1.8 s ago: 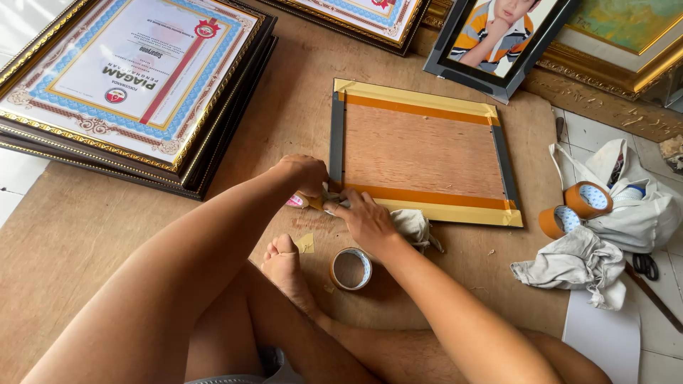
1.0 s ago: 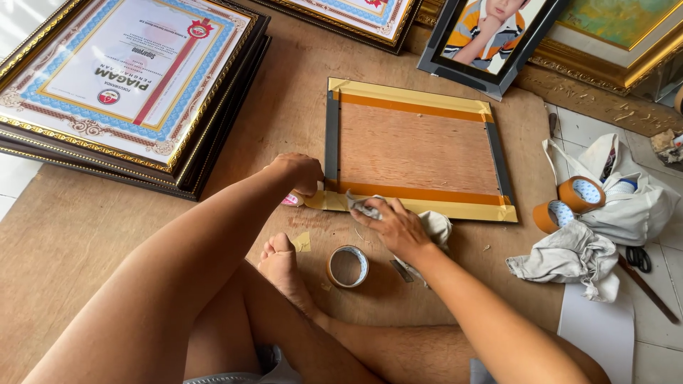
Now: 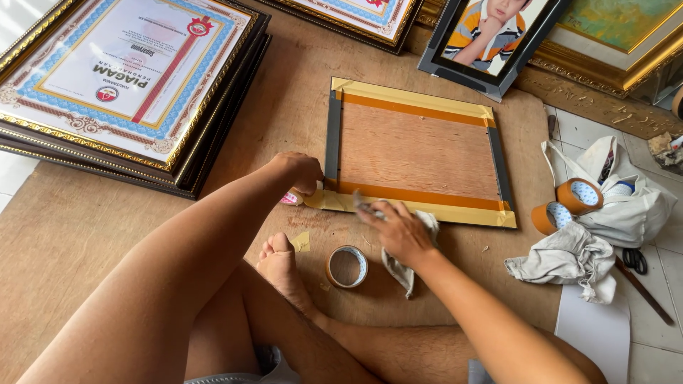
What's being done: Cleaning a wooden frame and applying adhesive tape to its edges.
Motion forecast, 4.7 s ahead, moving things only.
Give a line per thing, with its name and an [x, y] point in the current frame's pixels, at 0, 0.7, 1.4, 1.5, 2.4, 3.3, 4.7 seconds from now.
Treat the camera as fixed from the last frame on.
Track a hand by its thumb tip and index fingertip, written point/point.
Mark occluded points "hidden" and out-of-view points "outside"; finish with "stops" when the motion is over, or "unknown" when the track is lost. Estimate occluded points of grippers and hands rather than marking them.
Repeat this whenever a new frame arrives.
small white rag: [411, 243] [400, 223] [470, 271] [471, 268] [415, 221] [416, 224] [472, 279]
left hand: [307, 193]/[321, 183] [307, 194]/[318, 184] [308, 194]/[323, 182] [308, 194]/[322, 182] [306, 183]/[324, 172] [308, 187]/[323, 173] [304, 192]/[325, 168]
right hand: [384, 228]/[356, 211] [345, 219]/[323, 198] [471, 237]/[472, 208] [449, 236]/[442, 206] [350, 210]/[335, 190] [371, 219]/[351, 192] [482, 248]/[493, 217]

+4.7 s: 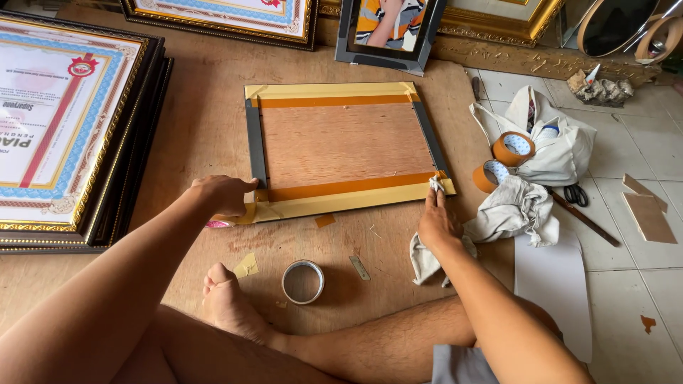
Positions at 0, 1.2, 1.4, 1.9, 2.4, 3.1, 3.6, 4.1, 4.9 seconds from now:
small white rag: [429, 254] [393, 262] [373, 261] [340, 229] [380, 209] [391, 208] stops
beige tape roll with pink core: [224, 217] [224, 218] [222, 218] [219, 212] [218, 211] [220, 205] [218, 207] [208, 206] [202, 204]
small metal cutter blade: [360, 268] [360, 268] [360, 268] [360, 268] [360, 268] [359, 261] [285, 207] [251, 204] [244, 217]
left hand: [233, 213]/[253, 183] [235, 215]/[256, 187] [237, 213]/[258, 185] [237, 216]/[250, 195] [240, 209]/[242, 194] [241, 207]/[242, 188] [238, 208]/[252, 192] [232, 218]/[242, 205] [234, 217]/[240, 195]
right hand: [431, 222]/[435, 190] [384, 236]/[376, 197] [343, 238]/[314, 211] [283, 227]/[247, 219] [388, 199]/[409, 167] [362, 266]/[363, 255] [284, 209]/[292, 211] [250, 203]/[258, 205] [245, 221]/[253, 221]

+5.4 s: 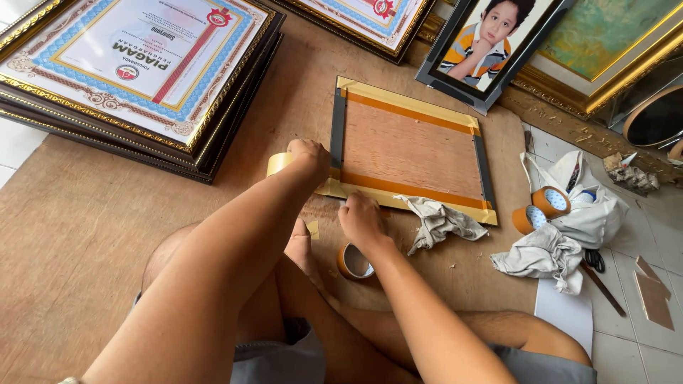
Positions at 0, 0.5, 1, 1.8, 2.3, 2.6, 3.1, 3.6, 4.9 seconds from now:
wooden picture frame with plywood back: [411, 149] [411, 149] [411, 149] [411, 149] [411, 149] [411, 149] [411, 149] [411, 152] [460, 119]
small white rag: [440, 222] [440, 222] [437, 279] [441, 287] stops
beige tape roll with pink core: [284, 167] [310, 167] [360, 191] [384, 217] [399, 214] [411, 225] [407, 235] [413, 247] [413, 247]
small metal cutter blade: [343, 204] [339, 207] [363, 222] [402, 247] stops
left hand: [320, 184]/[317, 160] [328, 178]/[329, 159] [395, 207]/[379, 182] [418, 202]/[399, 214] [416, 191]/[410, 215] [389, 190]/[382, 191] [364, 176]/[351, 166] [349, 163]/[324, 156] [381, 95]/[335, 54]
right hand: [346, 205]/[350, 206] [339, 214]/[339, 215] [429, 245]/[427, 252] [406, 216]/[396, 217] [421, 194]/[412, 210] [411, 219]/[431, 229] [404, 225]/[416, 240] [478, 197]/[489, 196] [573, 212]/[535, 222]

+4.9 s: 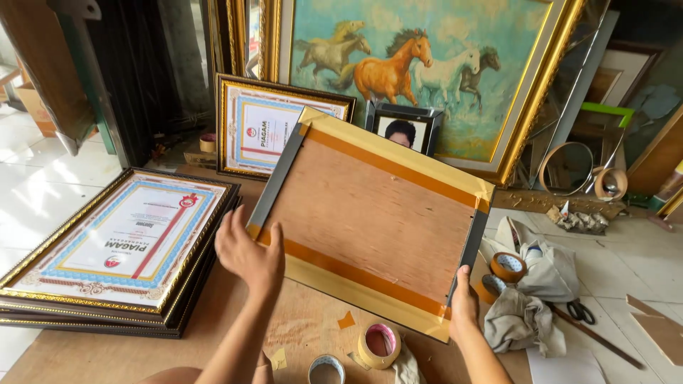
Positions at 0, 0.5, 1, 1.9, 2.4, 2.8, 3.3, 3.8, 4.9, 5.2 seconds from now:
wooden picture frame with plywood back: [370, 219] [323, 151] [295, 152] [354, 217] [352, 242] [355, 241] [358, 248] stops
beige tape roll with pink core: [379, 343] [379, 343] [379, 343] [379, 343] [379, 343] [379, 343] [379, 343] [376, 350] [396, 365] [396, 365]
thin brown tape roll: [327, 371] [327, 371] [327, 371] [327, 371] [327, 371] [327, 371] [327, 371] [329, 368] [358, 297] [350, 291]
left hand: [275, 224]/[239, 209] [286, 227]/[289, 230] [226, 209]/[236, 228] [310, 263]/[291, 259] [314, 270]/[296, 266] [321, 274]/[304, 261] [327, 277]/[321, 262] [330, 359]/[340, 350] [361, 317]/[354, 311] [351, 312]/[348, 310]
right hand: [466, 266]/[457, 283] [381, 256]/[359, 253] [399, 233]/[418, 233] [421, 269]/[426, 268] [410, 266]/[420, 274] [411, 269]/[414, 266] [382, 280]/[381, 272] [358, 327]/[363, 332] [368, 311]/[373, 286] [377, 303]/[377, 284]

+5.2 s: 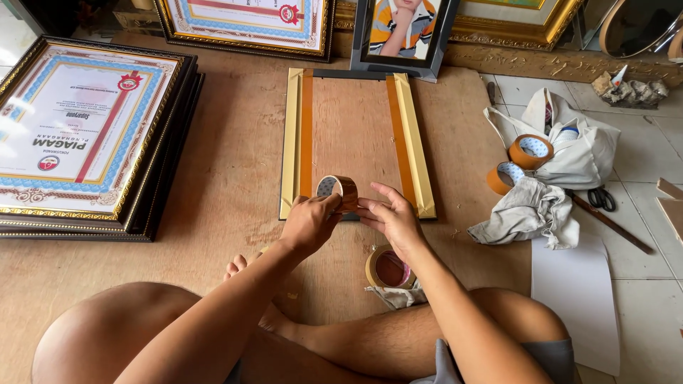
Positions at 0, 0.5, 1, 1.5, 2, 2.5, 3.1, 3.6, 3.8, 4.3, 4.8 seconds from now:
thin brown tape roll: [337, 194] [339, 193] [344, 202] [341, 204] [340, 211] [300, 200] [223, 195] stops
left hand: [339, 217]/[335, 215] [337, 217]/[340, 212] [346, 219]/[343, 212] [350, 222]/[347, 217] [349, 219]/[340, 215] [296, 206]/[303, 185] [244, 183]/[236, 176] [246, 184]/[236, 174] [246, 187]/[238, 179] stops
right hand: [370, 207]/[372, 183] [362, 208]/[367, 195] [363, 201]/[369, 190] [364, 202]/[365, 204] [361, 203]/[363, 206] [392, 179]/[396, 181] [428, 186]/[437, 179] [416, 188]/[420, 189] [414, 192]/[417, 192] [418, 187]/[420, 187] [413, 193]/[416, 192]

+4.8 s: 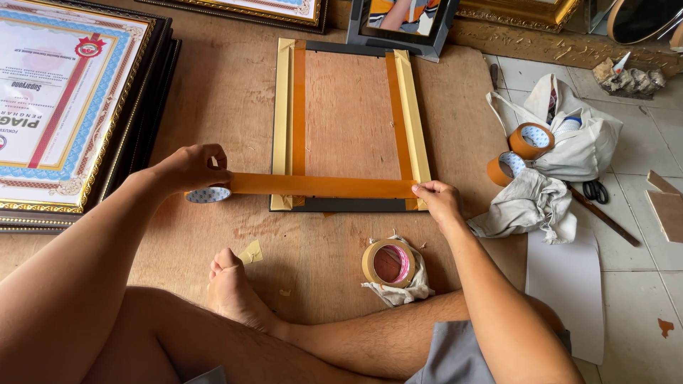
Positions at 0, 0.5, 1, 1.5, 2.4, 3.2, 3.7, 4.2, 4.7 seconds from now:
small white rag: [403, 291] [403, 291] [403, 291] [403, 291] [403, 291] [416, 293] [430, 253] [404, 231] [405, 226]
thin brown tape roll: [208, 188] [207, 189] [207, 188] [207, 191] [221, 192] stops
left hand: [230, 180]/[221, 171] [228, 181]/[221, 172] [228, 180]/[220, 170] [233, 182]/[224, 174] [241, 182]/[230, 176] [294, 210]/[298, 188] [301, 238]/[316, 216] [307, 243]/[311, 225] [308, 245]/[314, 223]
right hand: [412, 187]/[415, 186] [411, 189]/[414, 187] [410, 192]/[415, 187] [412, 192]/[422, 184] [412, 193]/[422, 187] [419, 260]/[417, 260] [418, 209]/[421, 203] [359, 220]/[349, 206] [366, 225]/[342, 204]

